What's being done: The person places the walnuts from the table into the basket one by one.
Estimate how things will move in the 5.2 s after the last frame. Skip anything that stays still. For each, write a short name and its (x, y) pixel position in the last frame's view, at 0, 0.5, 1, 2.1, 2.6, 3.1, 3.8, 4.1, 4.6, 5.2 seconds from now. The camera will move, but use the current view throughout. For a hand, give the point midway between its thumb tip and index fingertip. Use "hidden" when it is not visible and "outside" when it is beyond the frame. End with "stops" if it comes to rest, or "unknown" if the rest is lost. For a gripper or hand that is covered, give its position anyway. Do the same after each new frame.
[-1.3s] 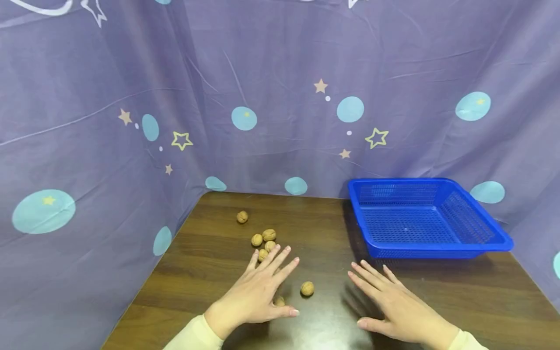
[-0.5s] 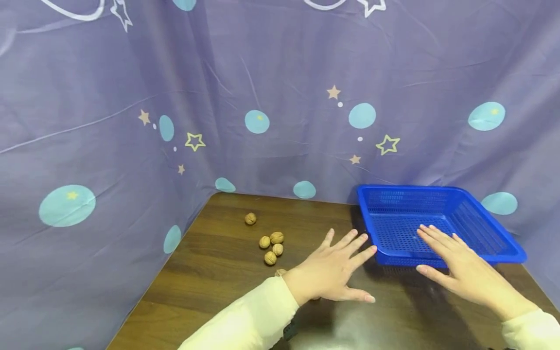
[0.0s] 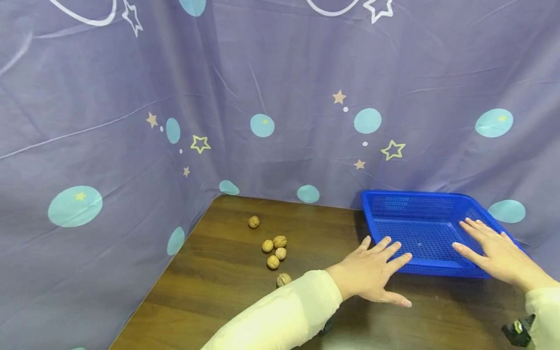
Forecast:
blue plastic basket: (435, 233) (435, 233) (432, 232) (413, 239) (395, 239) (374, 240) (359, 244) stops
left hand: (405, 279) (407, 269) (393, 253) (358, 242) (339, 243) (316, 246) (298, 250) (297, 253) unknown
right hand: (451, 234) (482, 228) (481, 228) (463, 238) (442, 239) (417, 244) (401, 258) (406, 260) stops

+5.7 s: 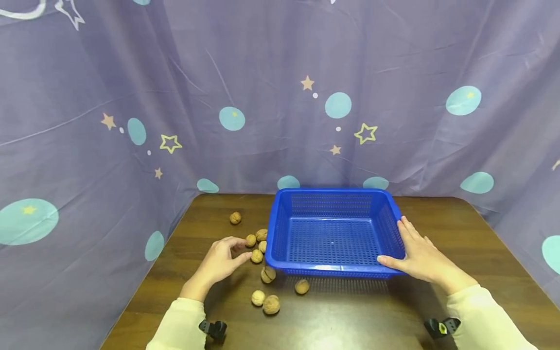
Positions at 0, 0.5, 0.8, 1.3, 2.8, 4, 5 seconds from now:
small golden walnut: (256, 257) (256, 256) (256, 257) (254, 258) (299, 220) (322, 260) (322, 260)
left hand: (244, 249) (250, 257) (252, 259) (250, 260) (294, 223) (307, 227) (252, 242)

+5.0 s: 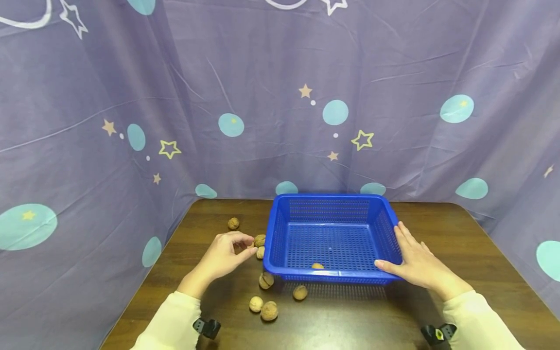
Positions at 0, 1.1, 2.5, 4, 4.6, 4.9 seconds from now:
pale walnut: (255, 304) (256, 304) (254, 279) (289, 244) (305, 237) (300, 254)
left hand: (250, 247) (250, 301) (251, 281) (286, 248) (303, 241) (304, 233)

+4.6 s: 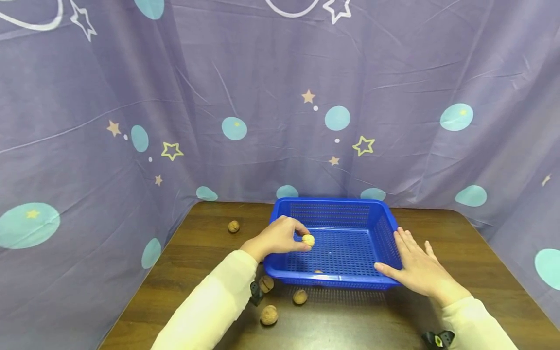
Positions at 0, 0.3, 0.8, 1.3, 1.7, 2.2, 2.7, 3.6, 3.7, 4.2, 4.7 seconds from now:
pale walnut: (308, 240) (304, 260) stops
dark-seamed walnut: (266, 284) (266, 284) (266, 284) (266, 284) (266, 284) (266, 284) (266, 284) (254, 272) (250, 268) (256, 247) (292, 230)
left hand: (304, 244) (306, 237) (285, 228) (255, 244) (253, 265) (259, 286) (263, 288) (251, 274) (247, 270) (252, 250) (286, 231)

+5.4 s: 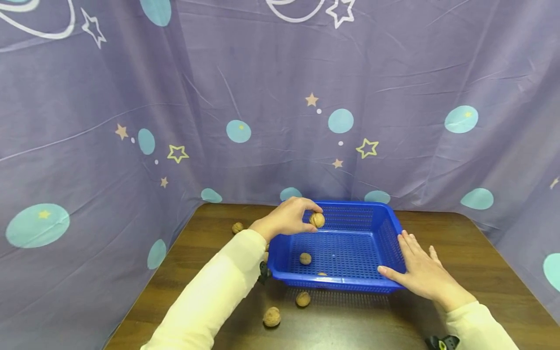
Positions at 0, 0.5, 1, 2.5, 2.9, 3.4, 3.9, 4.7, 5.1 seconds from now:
dark-seamed walnut: (317, 220) (336, 234) stops
large brown walnut: (272, 317) (272, 317) (272, 317) (272, 317) (272, 317) (275, 315) (274, 312) (255, 280) (264, 259)
left hand: (313, 222) (315, 220) (303, 220) (264, 297) (268, 309) (269, 317) (270, 315) (252, 282) (260, 261)

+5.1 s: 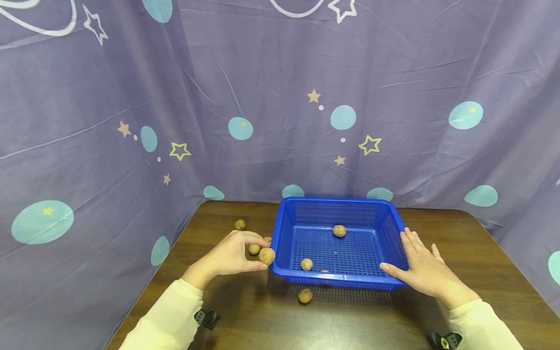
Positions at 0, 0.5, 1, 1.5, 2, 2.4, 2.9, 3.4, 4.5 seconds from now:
large brown walnut: (267, 256) (310, 242) (322, 233) (338, 242) stops
left hand: (263, 258) (304, 245) (317, 238) (318, 234) (312, 239) (300, 253) (284, 281) (287, 304) (300, 305)

